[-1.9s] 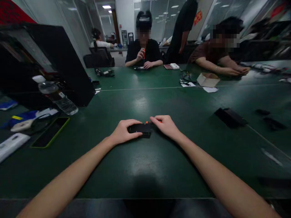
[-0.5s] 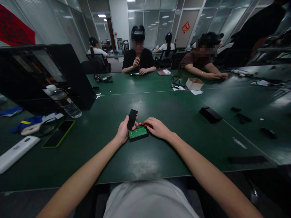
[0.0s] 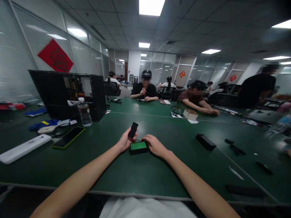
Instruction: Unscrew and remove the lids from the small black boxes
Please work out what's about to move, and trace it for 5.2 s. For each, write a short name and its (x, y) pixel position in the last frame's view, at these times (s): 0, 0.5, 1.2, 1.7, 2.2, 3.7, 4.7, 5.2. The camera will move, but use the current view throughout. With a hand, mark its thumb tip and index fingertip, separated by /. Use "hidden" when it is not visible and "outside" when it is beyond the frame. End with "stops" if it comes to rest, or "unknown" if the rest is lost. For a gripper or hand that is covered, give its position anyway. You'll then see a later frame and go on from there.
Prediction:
small black box with green circuit board: (139, 148) (136, 148) (206, 144) (216, 159) stops
flat black box lid: (133, 130) (134, 128) (142, 135) (150, 144) (148, 148) (218, 153) (219, 157) (219, 157)
left hand: (132, 125)/(137, 129) (135, 128)/(135, 128) (140, 141)/(144, 133) (148, 147)/(148, 142) (149, 150)/(151, 147) (151, 153)/(153, 152) stops
right hand: (148, 141)/(141, 140) (144, 142)/(138, 136) (203, 148)/(203, 142) (179, 146)/(178, 134) (153, 157)/(148, 148) (219, 154)/(217, 150) (216, 133)/(219, 143) (212, 134)/(215, 144)

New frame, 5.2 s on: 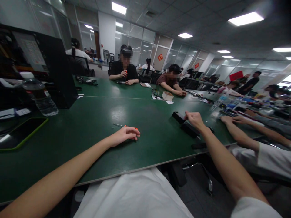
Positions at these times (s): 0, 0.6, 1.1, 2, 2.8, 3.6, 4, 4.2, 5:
small black box with green circuit board: (178, 118) (178, 118) (178, 118) (178, 118) (131, 129) (130, 130) stops
flat black box lid: (180, 116) (180, 116) (180, 116) (180, 116) (131, 127) (130, 127) stops
orange and black screwdriver: (127, 127) (127, 127) (127, 127) (128, 126) (134, 124) (145, 117) (145, 118) (145, 115) (137, 115)
left hand: (138, 136)/(140, 136) (139, 138)/(141, 137) (138, 138)/(140, 136) (128, 129)/(132, 125) (128, 129)/(130, 126) (127, 131)/(126, 123) (126, 132)/(127, 124) (127, 132)/(127, 124) (126, 133)/(127, 128)
right hand: (185, 112)/(186, 120) (182, 117)/(184, 125) (189, 114)/(189, 121) (182, 114)/(186, 117) (139, 125)/(137, 121) (150, 109)/(147, 113) (149, 110)/(146, 113) (149, 110)/(146, 111) (135, 118)/(135, 117)

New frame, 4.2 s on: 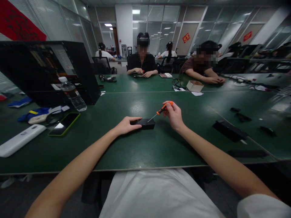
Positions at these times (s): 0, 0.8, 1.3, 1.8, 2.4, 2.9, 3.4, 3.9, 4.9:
small black box with green circuit board: (145, 125) (145, 127) (148, 134) (153, 135) (151, 135) (149, 137) (150, 137) (149, 135) (149, 135)
flat black box lid: (145, 122) (146, 124) (147, 131) (153, 133) (152, 132) (150, 133) (151, 134) (148, 132) (148, 132)
orange and black screwdriver: (161, 111) (151, 113) (146, 119) (150, 120) (150, 120) (147, 121) (146, 121) (160, 114) (154, 114)
left hand: (142, 127)/(143, 119) (141, 128)/(143, 123) (143, 137)/(148, 131) (150, 134)/(155, 132) (148, 133)/(154, 131) (148, 133)/(153, 130) (149, 134)/(154, 132) (151, 138)/(152, 130) (151, 138)/(152, 130)
right hand: (167, 103)/(164, 105) (149, 113)/(149, 112) (149, 124)/(147, 125) (146, 127)/(144, 122) (151, 121)/(147, 123) (148, 125)/(143, 124) (144, 124)/(146, 122) (160, 115)/(160, 114) (157, 115)/(150, 115)

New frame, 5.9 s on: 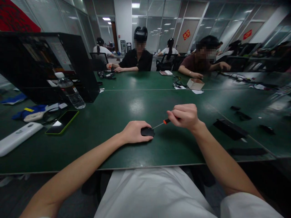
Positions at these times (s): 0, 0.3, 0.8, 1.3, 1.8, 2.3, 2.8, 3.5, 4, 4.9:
small black box with green circuit board: (147, 133) (147, 132) (147, 132) (148, 131) (148, 132) (147, 131) (147, 129) (142, 131) (140, 130) (192, 98)
flat black box lid: (147, 131) (147, 130) (147, 130) (148, 129) (148, 130) (147, 129) (147, 127) (142, 127) (124, 108) (136, 115)
orange and black screwdriver: (166, 121) (172, 119) (170, 119) (164, 118) (168, 119) (167, 125) (161, 127) (151, 123) (150, 124) (152, 126)
left hand: (152, 137)/(152, 130) (153, 137)/(151, 129) (152, 137)/(151, 129) (152, 137)/(152, 129) (153, 137)/(151, 128) (154, 136)/(151, 128) (152, 133)/(152, 125) (143, 132)/(143, 124) (119, 103)/(129, 110) (135, 120)/(135, 112)
right hand: (168, 111)/(178, 118) (174, 108)/(184, 116) (170, 108)/(181, 116) (163, 107)/(165, 117) (168, 108)/(173, 115) (164, 119)/(173, 121) (159, 127)/(164, 129) (151, 127)/(148, 125) (151, 126)/(149, 124) (189, 101)/(194, 94)

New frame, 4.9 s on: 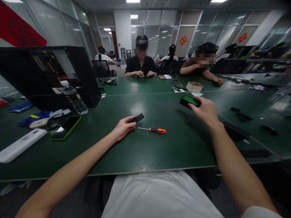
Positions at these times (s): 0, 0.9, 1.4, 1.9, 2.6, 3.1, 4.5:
small black box with green circuit board: (191, 102) (209, 115) stops
flat black box lid: (136, 119) (144, 129) (163, 112) (210, 109) stops
left hand: (136, 124)/(136, 117) (140, 132)/(143, 125) (140, 128)/(140, 119) (141, 131)/(144, 127) stops
right hand: (188, 105)/(193, 98) (165, 118)/(160, 109) (166, 115)/(160, 111) (211, 111)/(214, 109) (212, 113)/(212, 112) (205, 96)/(209, 101) (203, 106)/(204, 104)

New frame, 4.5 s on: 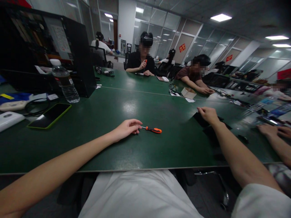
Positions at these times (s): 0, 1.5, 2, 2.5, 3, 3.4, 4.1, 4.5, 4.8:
small black box with green circuit board: (211, 134) (163, 138) (150, 136) (149, 137) (147, 137) stops
flat black box lid: (211, 131) (164, 135) (151, 132) (150, 134) (147, 134) (148, 135) stops
orange and black screwdriver: (150, 129) (150, 129) (150, 129) (150, 129) (149, 132) (168, 116) (160, 119) (161, 119) (159, 121)
left hand: (141, 128)/(143, 125) (143, 131)/(145, 126) (144, 142)/(149, 132) (146, 142)/(151, 133) stops
right hand: (196, 112)/(197, 110) (159, 146)/(154, 138) unknown

